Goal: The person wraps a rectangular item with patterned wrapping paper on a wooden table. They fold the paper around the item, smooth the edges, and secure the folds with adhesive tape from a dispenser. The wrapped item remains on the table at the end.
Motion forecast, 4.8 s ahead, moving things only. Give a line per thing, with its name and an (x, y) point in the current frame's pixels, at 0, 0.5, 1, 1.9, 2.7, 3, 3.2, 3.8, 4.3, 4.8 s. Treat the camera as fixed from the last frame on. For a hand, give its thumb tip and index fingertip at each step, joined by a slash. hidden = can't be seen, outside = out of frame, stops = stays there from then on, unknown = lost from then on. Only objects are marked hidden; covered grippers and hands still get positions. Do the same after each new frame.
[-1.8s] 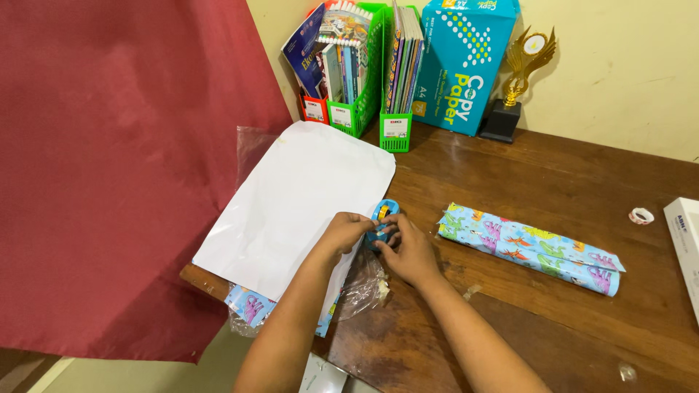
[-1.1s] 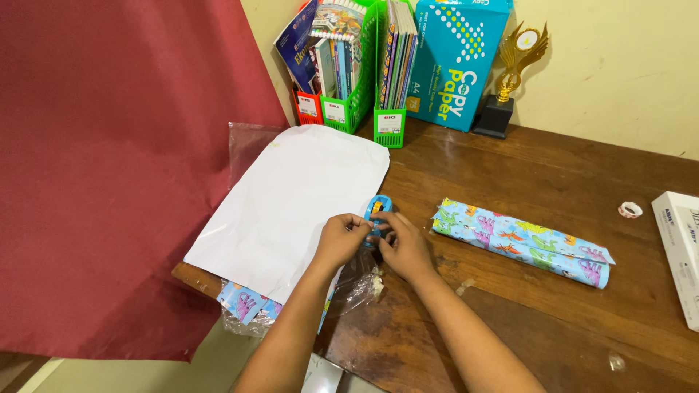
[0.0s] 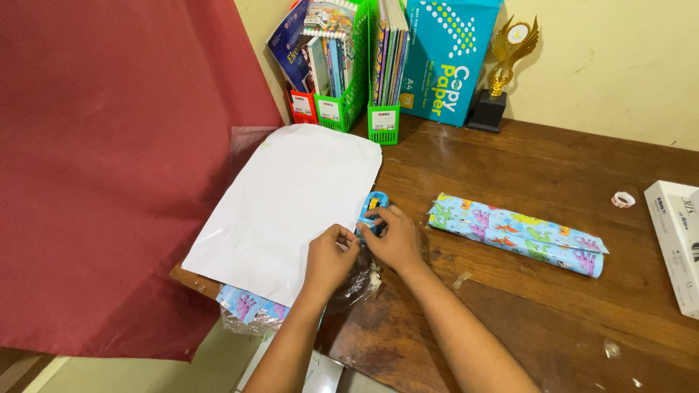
left hand: (358, 241)/(352, 242) (361, 243)/(353, 241) (361, 243)/(354, 242) (358, 242)/(356, 243) (359, 243)/(357, 243) (360, 245)/(359, 244) (362, 246)/(360, 246) (379, 242)/(374, 242) (466, 225)/(463, 224) (479, 210)/(473, 212)
right hand: (360, 227)/(367, 218) (360, 230)/(367, 216) (362, 230)/(363, 213) (362, 227)/(366, 212) (361, 230)/(364, 214) (362, 231)/(363, 215) (366, 235)/(362, 217) (389, 237)/(384, 208) (509, 250)/(522, 221) (513, 257)/(524, 232)

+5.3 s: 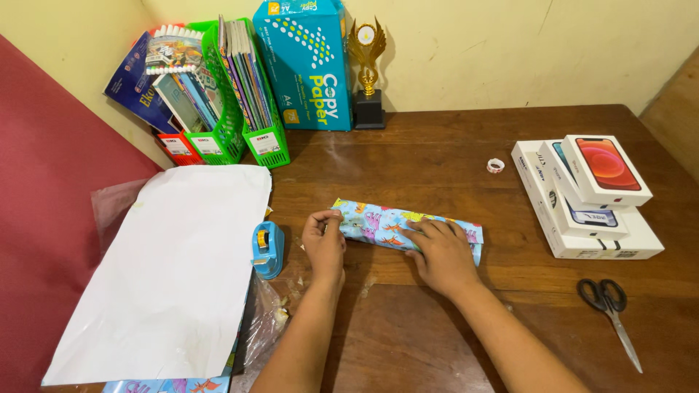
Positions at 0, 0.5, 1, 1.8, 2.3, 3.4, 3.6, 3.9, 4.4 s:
left hand: (337, 213)/(335, 215) (336, 214)/(335, 216) (361, 219)/(357, 221) (344, 219)/(343, 219) (350, 218)/(349, 220) (395, 235)/(393, 236) (398, 238)/(397, 241) stops
right hand: (410, 255)/(404, 231) (407, 250)/(414, 230) (408, 251)/(415, 232) (425, 235)/(427, 233) (412, 256)/(425, 231) (407, 257)/(408, 244) (409, 258)/(414, 236) (408, 258)/(413, 231) (409, 261)/(408, 228)

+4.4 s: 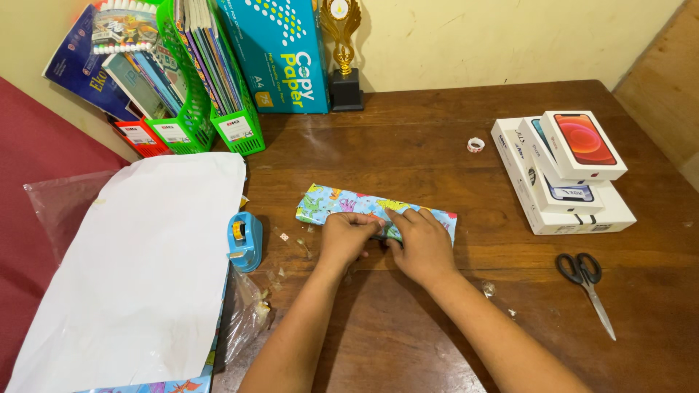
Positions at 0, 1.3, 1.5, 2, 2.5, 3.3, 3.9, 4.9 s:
package in blue patterned wrapping paper: (377, 214) (376, 214) (376, 215) (377, 213) (388, 206) stops
left hand: (381, 221)/(378, 226) (380, 229)/(361, 223) (380, 230)/(360, 226) (381, 229)/(364, 234) (371, 226)/(362, 231) (380, 245)/(388, 234) (369, 233)/(370, 231) (380, 235)/(384, 219)
right hand: (391, 244)/(389, 211) (391, 241)/(385, 218) (392, 241)/(384, 218) (389, 242)/(388, 216) (409, 225)/(404, 211) (405, 226)/(398, 213) (422, 210)/(428, 199) (396, 234)/(404, 200)

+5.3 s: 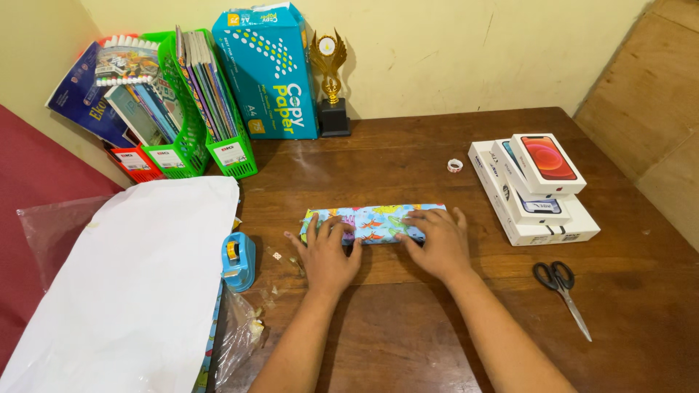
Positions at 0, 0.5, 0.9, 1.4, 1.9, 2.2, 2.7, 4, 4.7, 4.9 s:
package in blue patterned wrapping paper: (376, 225) (376, 225) (375, 225) (368, 234) (364, 238) (363, 238) (374, 233) (371, 229) (374, 236) (374, 236)
left hand: (358, 241)/(348, 232) (359, 242)/(350, 232) (401, 281)/(388, 241) (389, 262)/(381, 234) (389, 257)/(378, 244) (382, 257)/(378, 243) (373, 248)/(367, 234) (369, 241)/(363, 221) (250, 272)/(240, 265) (214, 280)/(210, 278)
right hand: (403, 238)/(407, 225) (433, 215)/(462, 198) (440, 215)/(462, 201) (445, 233)/(439, 206) (439, 228)/(435, 223) (447, 222)/(430, 207) (404, 250)/(393, 229) (394, 250)/(387, 239) (310, 299)/(303, 281) (259, 303)/(249, 270)

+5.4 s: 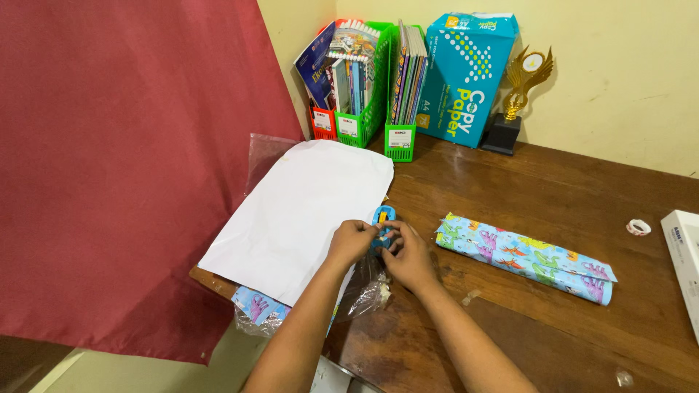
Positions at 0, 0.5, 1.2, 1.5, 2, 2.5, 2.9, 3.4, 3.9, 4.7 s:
package in blue patterned wrapping paper: (525, 259) (525, 259) (525, 259) (525, 259) (523, 258) (512, 252) (500, 251) (496, 251) stops
left hand: (379, 225)/(372, 237) (373, 239)/(370, 252) (372, 259)/(367, 264) (389, 255)/(383, 263) (509, 262)/(502, 252) (524, 269)/(520, 260) (520, 260)/(515, 256) (516, 262)/(513, 258) (516, 269)/(511, 270) (517, 270)/(511, 270)
right hand: (384, 251)/(385, 225) (382, 249)/(381, 223) (377, 247)/(377, 232) (389, 242)/(386, 230) (534, 282)/(553, 247) (534, 286)/(543, 259) (523, 287)/(531, 266) (535, 281)/(531, 264) (535, 267)/(533, 255) (541, 264)/(537, 256)

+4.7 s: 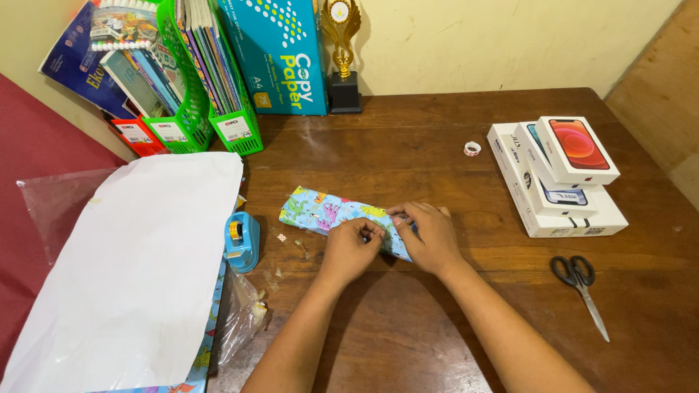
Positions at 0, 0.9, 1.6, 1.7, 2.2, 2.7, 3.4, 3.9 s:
left hand: (383, 232)/(379, 233) (383, 233)/(378, 231) (382, 236)/(366, 225) (381, 236)/(365, 225) (381, 234)/(365, 228) stops
right hand: (396, 221)/(392, 214) (390, 221)/(395, 222) (386, 228)/(387, 206) (387, 227)/(394, 199) (392, 250)/(391, 221) (387, 250)/(382, 223) stops

